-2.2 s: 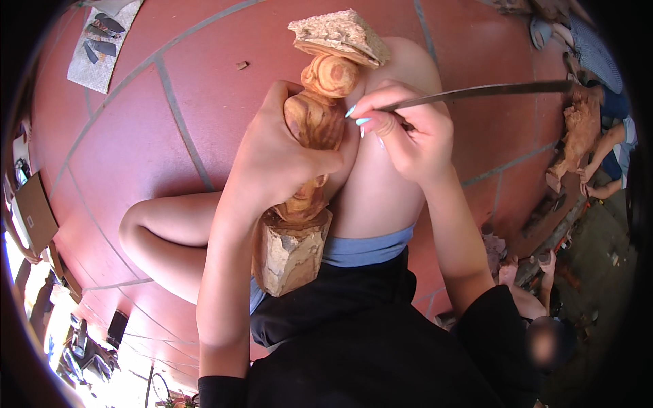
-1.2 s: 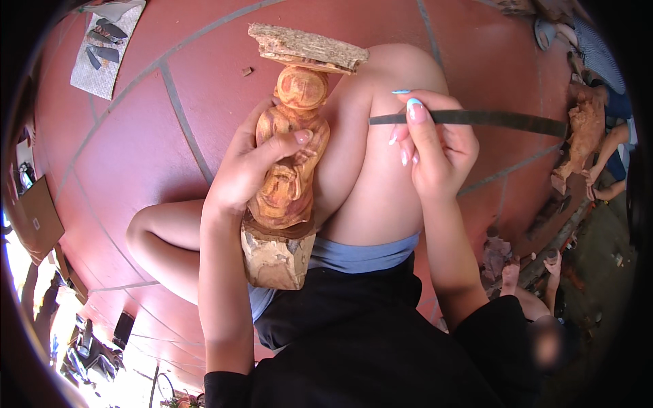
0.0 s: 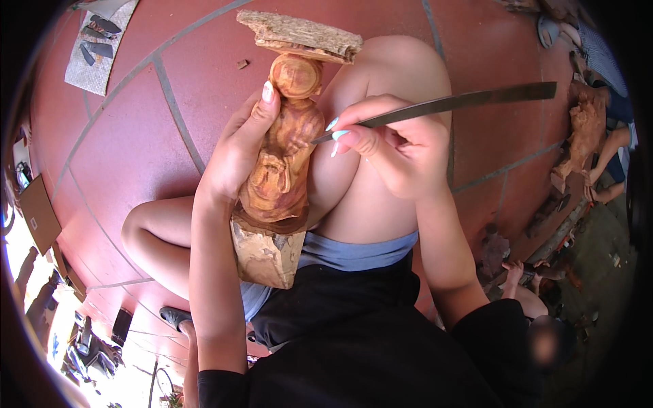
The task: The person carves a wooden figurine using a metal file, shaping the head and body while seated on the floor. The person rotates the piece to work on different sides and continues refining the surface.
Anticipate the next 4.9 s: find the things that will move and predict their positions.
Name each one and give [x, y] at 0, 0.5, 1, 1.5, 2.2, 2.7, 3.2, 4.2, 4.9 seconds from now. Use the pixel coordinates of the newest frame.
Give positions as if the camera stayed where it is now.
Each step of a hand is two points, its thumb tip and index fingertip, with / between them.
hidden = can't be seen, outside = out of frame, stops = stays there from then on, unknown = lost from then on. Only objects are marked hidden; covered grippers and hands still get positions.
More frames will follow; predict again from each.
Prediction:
carved wooden figurine: [284, 151] [283, 151] [293, 154] [305, 157] stops
long flat metal file: [441, 104] [440, 112] [450, 96] [444, 129] [464, 126] [446, 133] [448, 136] [445, 140] [458, 131]
left hand: [270, 87]/[300, 91] [267, 85]/[297, 89] [289, 90]/[304, 93] [309, 92]/[311, 104] [307, 89]/[310, 106] [308, 89]/[308, 113] [310, 88]/[311, 110] stops
right hand: [346, 126]/[342, 120] [344, 121]/[343, 112] [359, 116]/[357, 110] [373, 133]/[368, 119] [366, 149]/[375, 138] [351, 144]/[348, 138] [353, 141]/[350, 141] [354, 141]/[350, 139] [367, 137]/[361, 143]

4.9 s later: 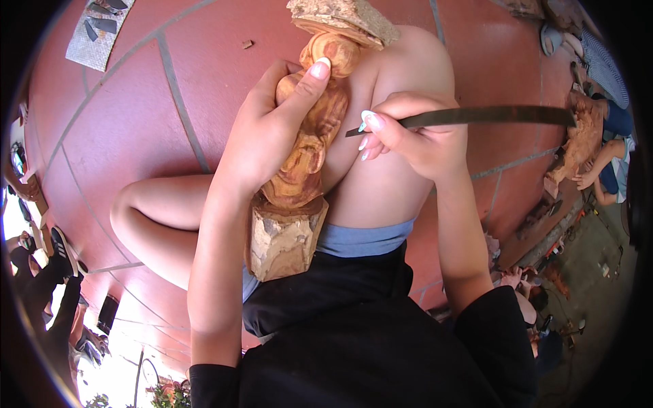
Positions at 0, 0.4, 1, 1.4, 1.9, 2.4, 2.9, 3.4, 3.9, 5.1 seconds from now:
long flat metal file: [462, 115] [450, 88] [450, 95] [456, 132] [453, 130] [451, 131] [450, 129] [449, 127] [438, 102] [448, 106]
left hand: [321, 64]/[320, 87] [303, 58]/[320, 89] [303, 54]/[322, 86] [303, 55]/[323, 81] [301, 54]/[324, 80] [303, 53]/[325, 77] [298, 52]/[321, 76] [293, 53]/[325, 69] stops
right hand: [373, 116]/[366, 121] [375, 103]/[366, 108] [373, 102]/[366, 107] [370, 118]/[372, 123] [364, 119]/[359, 120] [365, 119]/[357, 117] [366, 117]/[360, 122] [378, 121]/[363, 119] [358, 110]/[349, 116] [370, 107]/[359, 111]

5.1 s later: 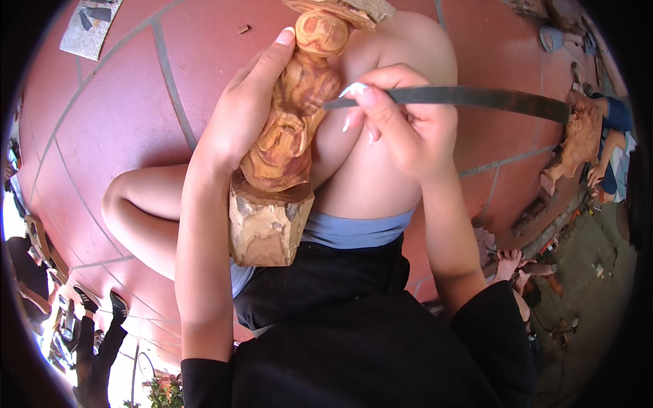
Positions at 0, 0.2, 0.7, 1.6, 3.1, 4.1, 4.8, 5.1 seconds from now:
carved wooden figurine: [292, 119] [290, 118] [253, 125] [224, 231] [237, 232] [223, 249] [230, 253] [232, 242]
long flat metal file: [449, 95] [460, 97] [496, 137] [355, 358] [457, 307] [423, 310] [385, 316] [403, 333]
left hand: [285, 36]/[320, 54] [279, 33]/[313, 54] [172, 86]/[210, 61] [175, 265]/[205, 181] [147, 256]/[210, 158] [260, 258]/[213, 188] [293, 291]/[229, 192] [314, 304]/[240, 201]
right hand: [366, 93]/[355, 98] [382, 88]/[375, 86] [419, 113]/[402, 91] [276, 303]/[261, 294] [439, 318]/[388, 265] [402, 311]/[362, 254] [348, 302]/[298, 267] [338, 305]/[315, 269]

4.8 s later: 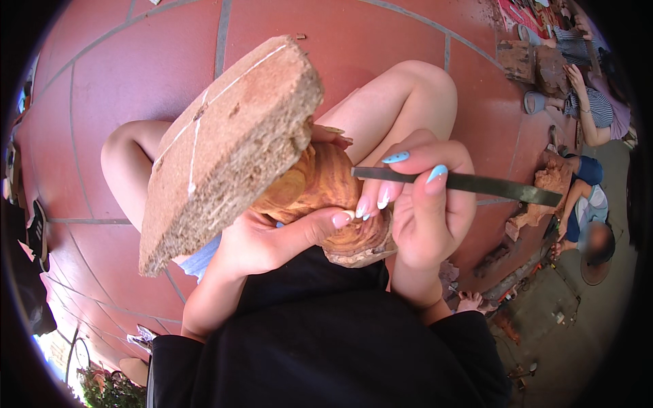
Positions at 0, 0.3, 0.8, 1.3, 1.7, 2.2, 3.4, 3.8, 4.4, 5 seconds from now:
carved wooden figurine: [298, 182] [300, 174] [302, 184] [327, 207] [319, 206] [324, 210] [330, 210] [325, 208] [333, 212] [330, 214]
long flat metal file: [459, 182] [462, 209] [485, 220] [524, 253] [516, 255] [525, 246] [527, 248] [521, 258] [526, 264] [525, 264]
left hand: [346, 225]/[321, 129] [353, 248]/[329, 136] [362, 235]/[322, 138] [377, 244]/[345, 155] [402, 256]/[383, 177] [391, 246]/[372, 171] [392, 247]/[371, 172] [396, 248]/[376, 168] [391, 249]/[375, 176] [389, 251]/[379, 185]
right hand: [440, 174]/[398, 165] [421, 194]/[400, 176] [430, 199]/[418, 191] [437, 215]/[430, 210] [435, 212]/[428, 208] [439, 211]/[433, 210] [438, 216]/[438, 211] [434, 215]/[436, 211] [438, 225]/[442, 218] [432, 223]/[441, 216]

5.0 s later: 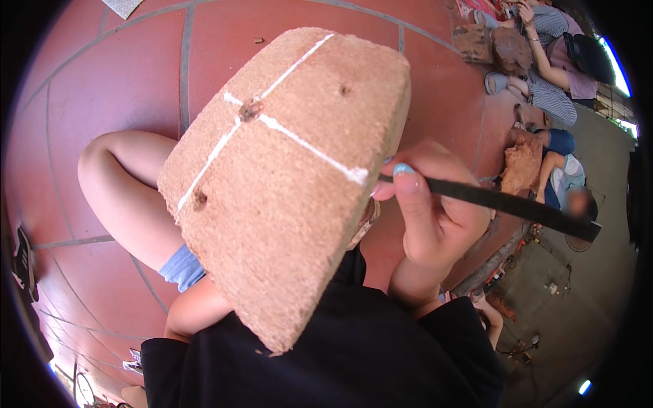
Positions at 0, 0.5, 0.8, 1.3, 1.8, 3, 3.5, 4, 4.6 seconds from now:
carved wooden figurine: [290, 186] [281, 181] [278, 179] [285, 185] [276, 182] [273, 160] [277, 158] [286, 161] [277, 155]
long flat metal file: [488, 198] [479, 200] [478, 197] [485, 217] [500, 180] [430, 211] [445, 203] [452, 199] [465, 186]
left hand: [353, 218]/[331, 151] [344, 214]/[311, 146] [347, 216]/[313, 140] [356, 224]/[323, 144] [339, 209]/[304, 146] [329, 219]/[305, 125] [339, 214]/[315, 122] [346, 217]/[321, 125] [287, 119]/[280, 107]
right hand: [384, 173]/[390, 166] [371, 176]/[375, 163] [377, 173]/[380, 160] [384, 179]/[384, 171] [447, 148]/[438, 142] [349, 181]/[354, 165] [360, 169]/[366, 153] [364, 167]/[367, 157] [418, 159]/[409, 139]

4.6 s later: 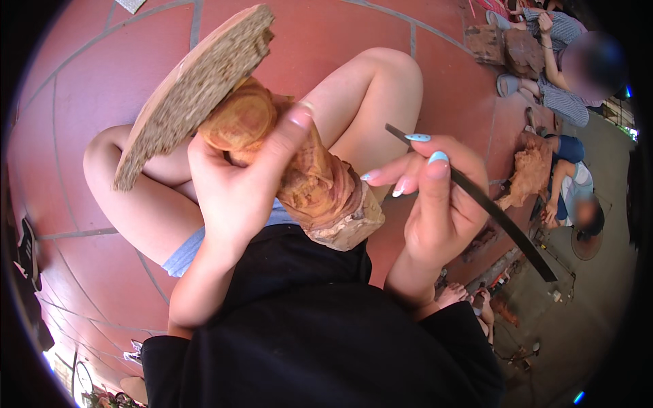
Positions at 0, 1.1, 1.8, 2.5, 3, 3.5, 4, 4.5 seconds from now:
carved wooden figurine: [281, 153] [265, 143] [271, 144] [271, 144] [278, 143] [278, 146] [279, 148] [294, 146]
long flat metal file: [476, 194] [356, 216] [372, 220] [366, 223] [374, 218] [381, 231] [382, 237] [391, 237]
left hand: [292, 116]/[285, 104] [309, 191]/[291, 114] [312, 188]/[290, 117] [308, 188]/[290, 118] [309, 190]/[293, 118] [304, 193]/[290, 116] [310, 195]/[288, 119] [320, 200]/[289, 119]
right hand: [429, 163]/[420, 141] [305, 161]/[308, 146] [316, 169]/[320, 151] [316, 168]/[314, 154] [319, 166]/[319, 154] [321, 168]/[320, 160] [320, 176]/[321, 167] [331, 182]/[332, 174]

